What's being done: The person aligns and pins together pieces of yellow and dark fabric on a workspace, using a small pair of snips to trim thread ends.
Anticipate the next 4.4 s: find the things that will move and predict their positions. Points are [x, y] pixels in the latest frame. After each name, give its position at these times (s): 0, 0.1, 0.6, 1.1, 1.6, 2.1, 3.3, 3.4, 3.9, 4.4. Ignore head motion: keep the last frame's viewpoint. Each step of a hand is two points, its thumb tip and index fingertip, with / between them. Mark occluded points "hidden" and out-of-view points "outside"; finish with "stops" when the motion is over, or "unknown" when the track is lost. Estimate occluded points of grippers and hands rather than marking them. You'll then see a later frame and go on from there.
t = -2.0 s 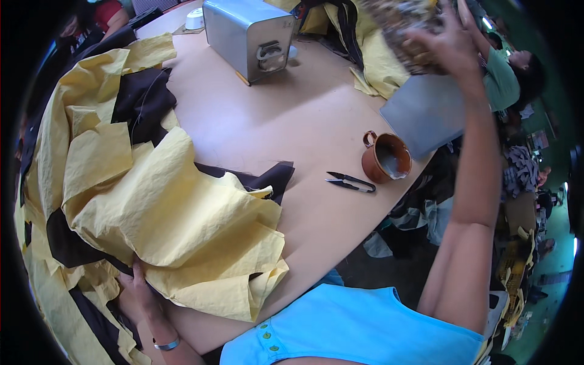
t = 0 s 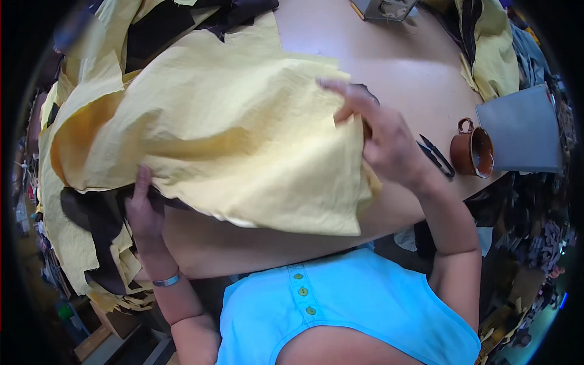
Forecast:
yellow and dark sewn fabric piece: [228, 146] [212, 121] [222, 118] [214, 106] [194, 95] [238, 115] [241, 119] stops
left hand: [139, 164]/[151, 156] [147, 162]/[157, 176] [282, 152]/[283, 113] [247, 130]/[273, 100] [168, 122]/[194, 83] [285, 172]/[311, 148] [286, 174]/[303, 155] [284, 176]/[301, 156] [286, 178]/[300, 160] [284, 179]/[297, 160]
right hand: [343, 135]/[318, 88] [326, 88]/[303, 44] [329, 66]/[332, 13] [414, 102]/[387, 43] [358, 80]/[327, 52] [418, 128]/[403, 88] [470, 182]/[484, 166] [472, 187]/[487, 173] [416, 142]/[406, 117] [418, 135]/[413, 112]

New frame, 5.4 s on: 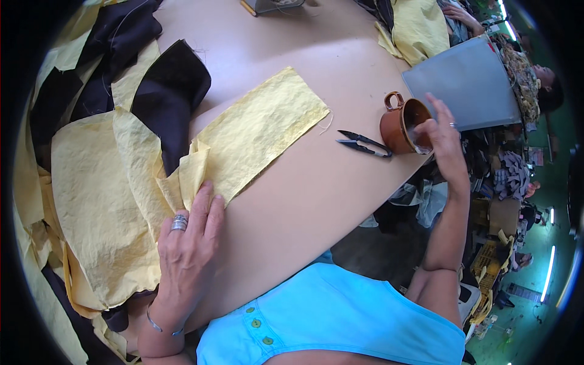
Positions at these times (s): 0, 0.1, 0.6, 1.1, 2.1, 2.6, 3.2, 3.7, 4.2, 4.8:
yellow and dark sewn fabric piece: [146, 182] [145, 183] [150, 182] [151, 183] [150, 183] [149, 184] [143, 170] [144, 170] [142, 172] [118, 183]
black thread snips: [366, 144] [366, 144] [366, 144] [366, 144] [366, 144] [360, 142] [368, 125] [340, 115] [337, 111] [360, 102]
left hand: [206, 224]/[214, 198] [205, 224]/[213, 200] [207, 220]/[211, 211] [208, 238]/[206, 222] [198, 246]/[202, 219] [200, 247]/[200, 223] [266, 118]/[270, 85] [268, 117]/[289, 88] [268, 116]/[287, 88] [220, 86]/[232, 58]
right hand: [424, 123]/[421, 128] [430, 128]/[430, 133] [273, 201]/[279, 156] [274, 194]/[282, 137] [240, 253]/[227, 213] [362, 147]/[357, 114] [368, 141]/[369, 100] [343, 123]/[344, 83] [346, 119]/[341, 76] [337, 118]/[328, 82]

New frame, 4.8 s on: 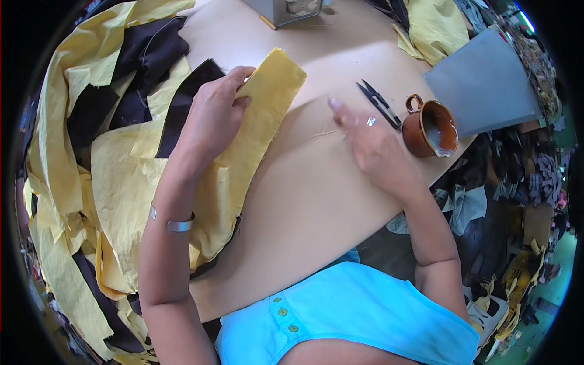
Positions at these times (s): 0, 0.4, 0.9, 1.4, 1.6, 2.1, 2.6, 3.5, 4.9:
yellow and dark sewn fabric piece: [155, 182] [188, 177] [157, 205] [130, 143] [127, 159] [123, 176] [121, 167] [126, 175] [97, 133]
black thread snips: [380, 104] [380, 104] [380, 104] [380, 104] [380, 104] [380, 104] [357, 106] [300, 178] [381, 155]
left hand: [245, 99]/[254, 72] [222, 248]/[214, 210] [123, 34]/[138, 23] unknown
right hand: [358, 124]/[344, 90] [367, 150]/[360, 114] [273, 227]/[280, 160] [250, 252]/[236, 171] [286, 230]/[262, 134] [337, 169]/[325, 113] [370, 115]/[362, 80] [285, 192]/[283, 125] [293, 50]/[268, 4]

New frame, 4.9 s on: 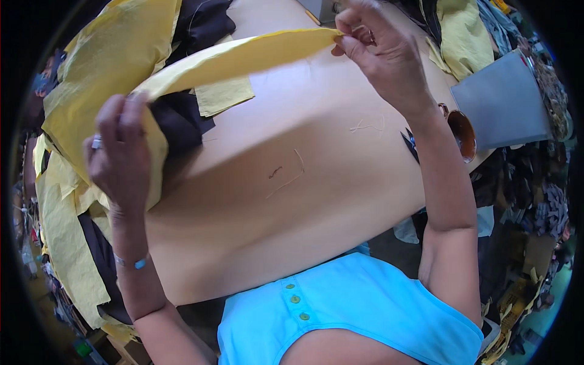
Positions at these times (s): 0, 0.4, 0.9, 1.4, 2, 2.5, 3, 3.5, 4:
yellow and dark sewn fabric piece: [132, 91] [175, 146] [177, 130] [173, 138] [178, 142] [179, 141] [178, 142] [181, 141] [181, 146]
left hand: [133, 116]/[139, 99] [263, 177]/[279, 154] [267, 181]/[277, 167] [263, 187]/[276, 168] [267, 186]/[278, 169] [266, 192]/[275, 176] [264, 191]/[271, 183] [262, 197]/[274, 177] [265, 190]/[269, 178]
right hand: [344, 45]/outside [404, 120]/[395, 87] [454, 171]/[461, 141] [451, 174]/[463, 160] [385, 122]/[374, 99] [386, 124]/[369, 102] [359, 147]/[338, 127] [464, 132]/[464, 134] [435, 156]/[455, 158]

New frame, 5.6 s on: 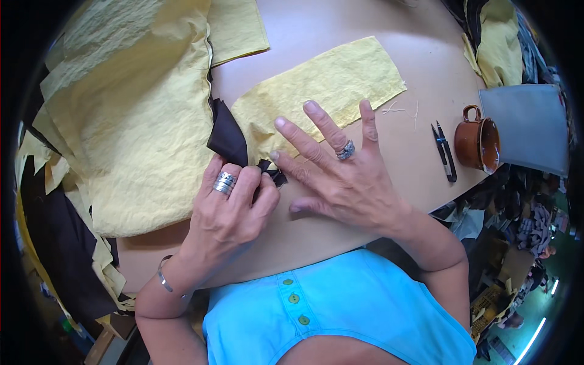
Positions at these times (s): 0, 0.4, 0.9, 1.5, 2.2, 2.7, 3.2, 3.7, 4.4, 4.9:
yellow and dark sewn fabric piece: [164, 119] [164, 113] [142, 108] [145, 117] [129, 112] [136, 139] [131, 180] [139, 73] [150, 71] [131, 68]
left hand: [255, 192]/[259, 187] [258, 188]/[260, 184] [260, 188]/[266, 177] [265, 189]/[273, 178] [272, 194]/[276, 185] [271, 203]/[278, 184] [271, 194]/[280, 182] [217, 173]/[227, 154] [158, 132]/[164, 118] [175, 232]/[178, 217]

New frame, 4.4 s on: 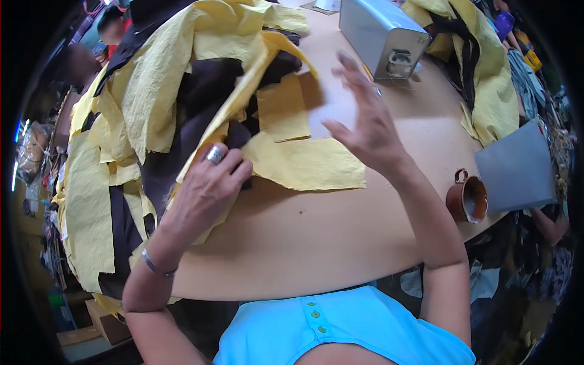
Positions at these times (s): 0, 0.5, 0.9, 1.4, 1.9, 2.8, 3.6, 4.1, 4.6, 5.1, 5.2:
yellow and dark sewn fabric piece: [233, 137] [232, 137] [292, 39] [297, 139] [286, 130] [286, 135] [294, 129] [292, 133] [293, 109] [290, 114] [291, 115]
left hand: [232, 178]/[238, 171] [230, 246]/[235, 236] [229, 81]/[244, 57] [259, 154]/[256, 141] [268, 135]/[264, 126] [297, 169]/[307, 161] [300, 173]/[307, 163] [298, 176]/[308, 162] [299, 178]/[310, 167] [303, 179]/[305, 169] [305, 179]/[307, 170]
right hand: [325, 118]/[337, 54] [347, 0]/outside unknown

